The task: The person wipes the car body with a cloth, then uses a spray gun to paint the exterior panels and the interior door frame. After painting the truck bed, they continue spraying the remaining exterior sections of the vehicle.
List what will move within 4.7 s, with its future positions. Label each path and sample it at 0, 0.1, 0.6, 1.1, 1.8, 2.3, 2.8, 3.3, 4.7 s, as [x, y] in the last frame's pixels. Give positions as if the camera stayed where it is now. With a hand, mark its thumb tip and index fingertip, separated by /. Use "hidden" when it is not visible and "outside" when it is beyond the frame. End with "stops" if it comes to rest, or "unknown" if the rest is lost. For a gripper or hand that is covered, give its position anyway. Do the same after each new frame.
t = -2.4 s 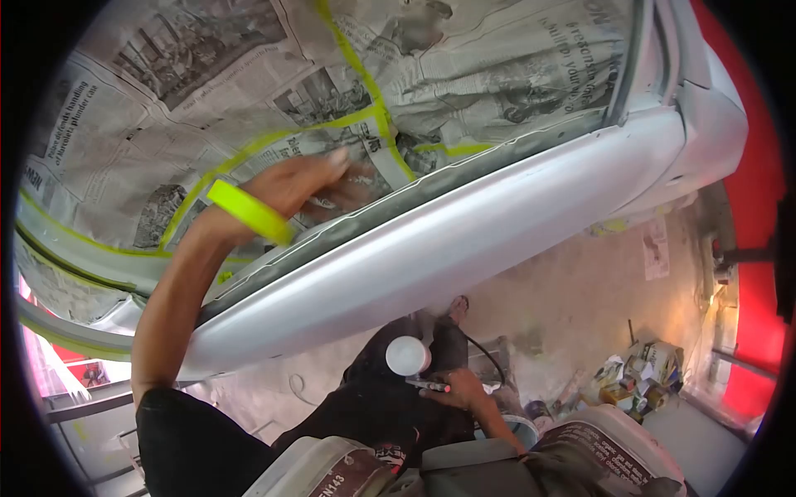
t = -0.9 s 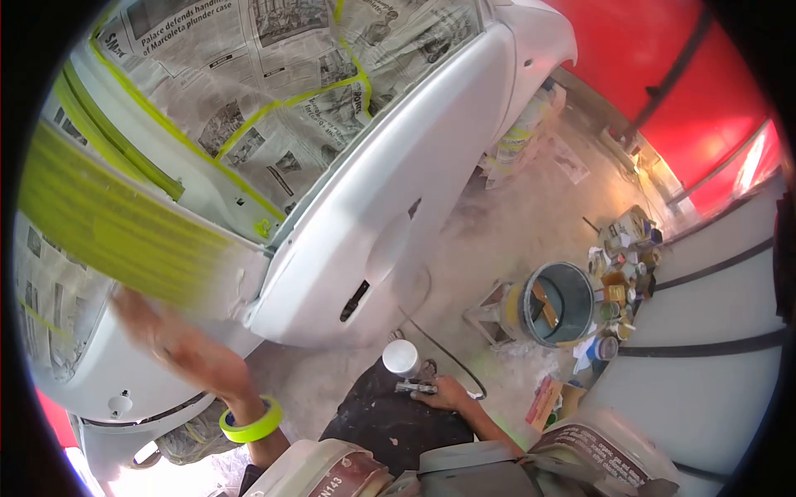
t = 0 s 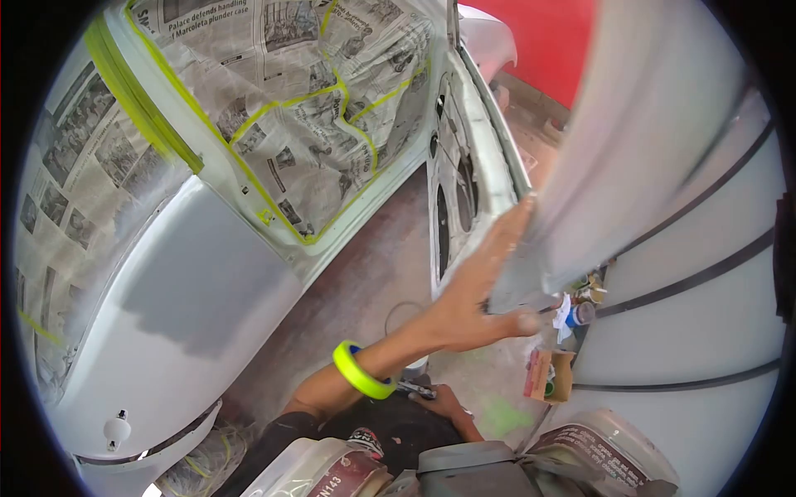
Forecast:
silver spray gun with paint cup: [414, 383] [422, 389] [431, 315] [438, 251] [430, 40] outside outside outside outside
white car front door: [479, 186] [488, 202] [526, 190] [514, 168] [489, 130] [485, 112] [484, 114] [487, 111] [468, 88]
dark green air hose: [400, 304] [401, 303] [405, 278] [400, 247] [397, 129] [408, 69] [398, 72] [373, 42] [362, 57]
left hand: [539, 332]/[525, 202] [571, 323]/[563, 210] [611, 315]/[619, 226] [584, 290]/[614, 219] [530, 153]/[549, 140] [534, 106]/[548, 143] [531, 127]/[552, 154] [521, 109]/[542, 148] [469, 104]/[506, 130]
right hand: [411, 398]/[417, 390] [409, 396]/[415, 389] [418, 349]/[426, 341] [423, 279]/[428, 284] [412, 57]/[414, 67] outside/[424, 4] outside/[419, 10] outside outside

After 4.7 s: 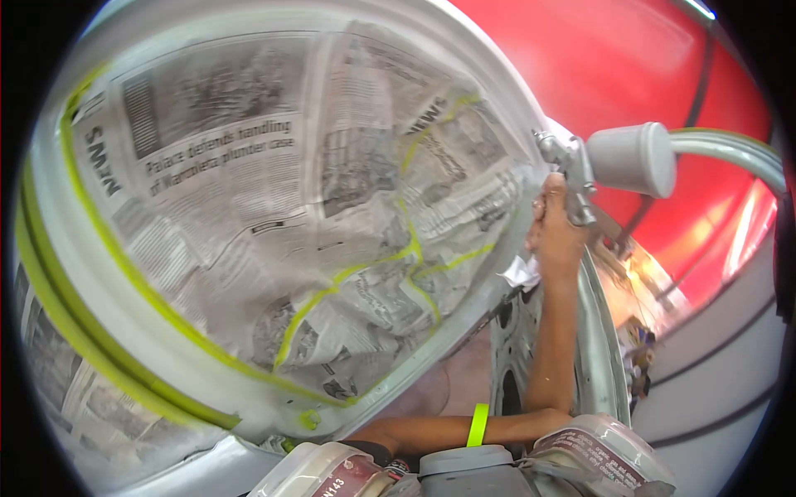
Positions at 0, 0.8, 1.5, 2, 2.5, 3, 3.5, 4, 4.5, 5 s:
silver spray gun with paint cup: [585, 162] outside [576, 177] [574, 249] [559, 245] [577, 226] [548, 268] [484, 344] [561, 252] [565, 244]
white car front door: [578, 335] [495, 367] [562, 367] [562, 367] [562, 367] [562, 367] [562, 367] [554, 358] [579, 374] [587, 365]
dark green air hose: [479, 329] [286, 418] [502, 348] [493, 359] [464, 369] [475, 339] [460, 368] [423, 410] [469, 362] [478, 353]
left hand: [583, 467]/[602, 448] [544, 481]/[571, 452] [487, 461]/[493, 433] [493, 463]/[508, 425] outside/[589, 459] [529, 482]/[562, 435] [530, 484]/[566, 435] outside/[595, 444] [593, 489]/[633, 431] [614, 477]/[646, 424]
right hand: [554, 173]/[540, 199] outside/[211, 103] [536, 196]/[542, 193] [543, 262]/[545, 262] [529, 258]/[517, 253] [556, 218]/[541, 233] [523, 271]/[514, 280] [462, 349]/[462, 345] [535, 259]/[539, 265] [542, 250]/[548, 256]

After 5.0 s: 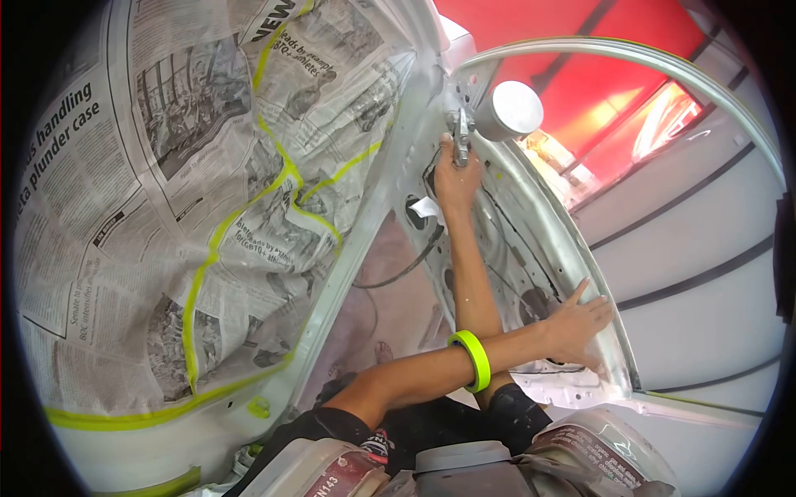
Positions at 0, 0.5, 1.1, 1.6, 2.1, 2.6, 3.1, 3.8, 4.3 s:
silver spray gun with paint cup: [475, 127] [497, 167] [440, 312] [411, 369] [429, 400] [446, 465] [449, 496] [417, 495] [439, 452]
white car front door: [522, 255] [531, 247] [520, 269] [507, 281] [509, 289] [518, 305] [521, 320] [380, 313] [353, 310]
dark green air hose: [400, 273] [400, 279] [373, 300] [357, 312] [371, 403] [393, 426] [431, 473] [399, 464] [409, 441]
left hand: [594, 370]/[609, 311] [593, 370]/[608, 311] [600, 370]/[607, 314] [603, 371]/[603, 313] [609, 379]/[610, 324] [612, 387]/[610, 333] [617, 422]/[610, 373] outside/[323, 494] outside
right hand: [448, 138]/[454, 144] [459, 168]/[463, 171] [412, 324]/[420, 318] [388, 391]/[394, 384] [408, 434]/[411, 423] [434, 478]/[436, 467] outside/[445, 496] outside/[419, 495] [439, 468]/[438, 456]

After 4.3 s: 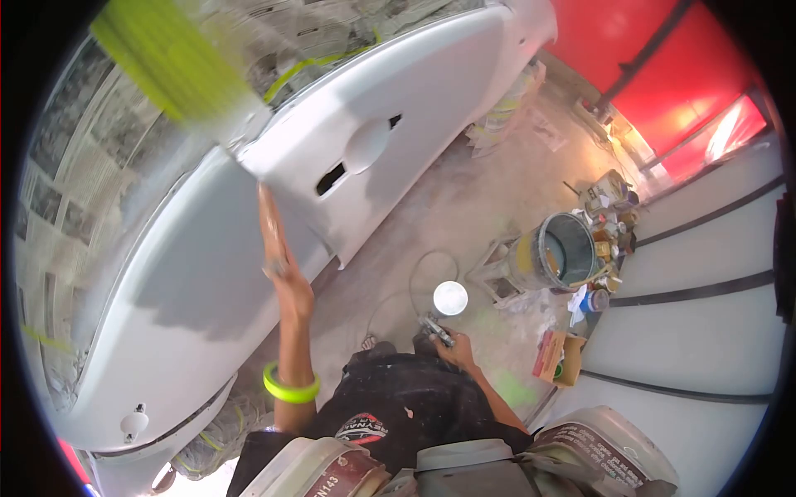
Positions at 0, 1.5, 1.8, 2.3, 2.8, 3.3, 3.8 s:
silver spray gun with paint cup: [440, 319] [418, 252] [442, 219] [475, 157] outside outside outside
white car front door: [398, 124] [370, 116] stops
dark green air hose: [414, 292] [484, 240] [499, 208] [515, 182] [518, 112] [535, 64] [531, 83]
left hand: [272, 271]/[264, 194] [390, 245]/[404, 242] [409, 209]/[421, 213] [454, 203]/[471, 209] [453, 218]/[461, 237] [480, 200]/[485, 220] [473, 203]/[476, 223]
right hand: [434, 337]/[439, 326] [415, 284]/[412, 275] [442, 249]/[434, 248] [478, 176]/[465, 176] outside outside outside

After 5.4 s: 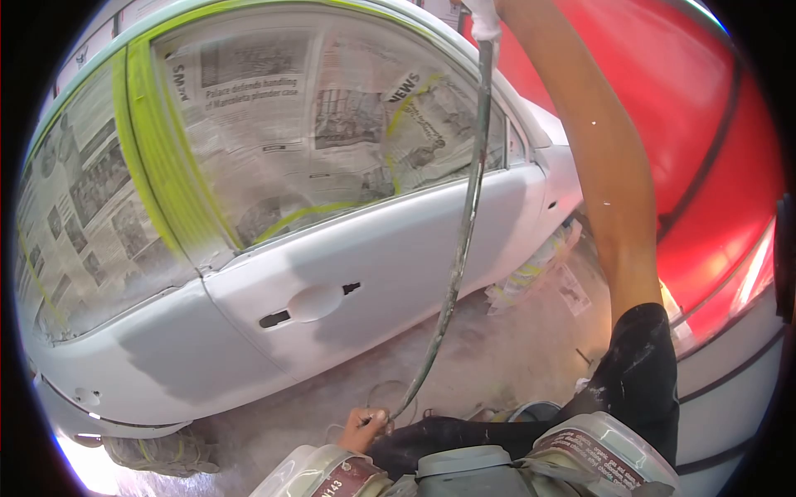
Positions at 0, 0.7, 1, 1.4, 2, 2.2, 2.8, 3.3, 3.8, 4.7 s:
silver spray gun with paint cup: hidden [604, 125] [616, 147] [606, 174] [457, 179] [329, 217] [485, 208] [585, 196] [526, 267] [366, 376]
dark green air hose: [464, 248] [576, 268] [577, 278] [563, 305] [504, 381] [457, 396] [490, 382] [532, 334] [447, 397] [363, 446]
left hand: [388, 409]/[394, 431] [488, 363]/[485, 384] [492, 359]/[490, 379] [472, 379]/[468, 394] [408, 442]/[405, 446] [392, 454]/[391, 458] [412, 442]/[409, 447] [450, 407]/[447, 416] [383, 446]/[380, 454] [348, 493]/outside
right hand: outside [604, 115]/[596, 124] [611, 136]/[603, 148] [599, 171]/[592, 183] [458, 188]/[459, 217] [333, 226]/[350, 257] [478, 229]/[484, 251] [576, 199]/[575, 213] [501, 281]/[502, 288] [348, 396]/[353, 382]

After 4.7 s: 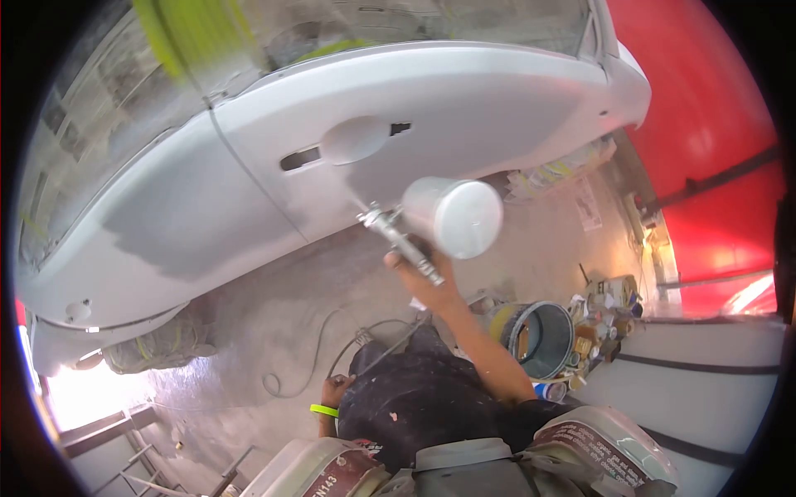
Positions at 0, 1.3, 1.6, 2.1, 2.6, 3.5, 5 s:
silver spray gun with paint cup: [414, 232] [533, 226] [448, 272] [373, 327] [494, 238] [546, 213] [607, 184]
dark green air hose: [383, 323] [476, 305] [422, 354] [429, 334] [434, 292] [481, 276] [472, 269]
left hand: [353, 377]/[350, 387] [458, 281]/[458, 268] [439, 314]/[460, 296] [392, 366]/[391, 352] [469, 294]/[477, 289] [518, 271]/[522, 266] [346, 386]/[334, 393]
right hand: [390, 257]/[396, 239] [517, 240]/[508, 241] [425, 312]/[425, 307] [368, 360]/[367, 347] [479, 257]/[474, 259] [524, 228]/[523, 233] [587, 180]/[581, 190]

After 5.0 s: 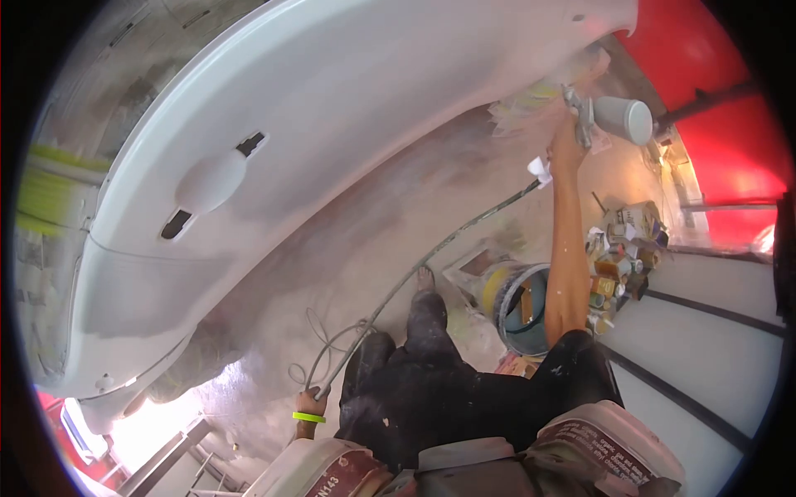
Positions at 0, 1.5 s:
silver spray gun with paint cup: [593, 116] [544, 141]
dark green air hose: [417, 265] [435, 293]
left hand: [328, 391]/[320, 398] [349, 377]/[343, 375]
right hand: [562, 114]/[556, 129] [519, 148]/[518, 160]

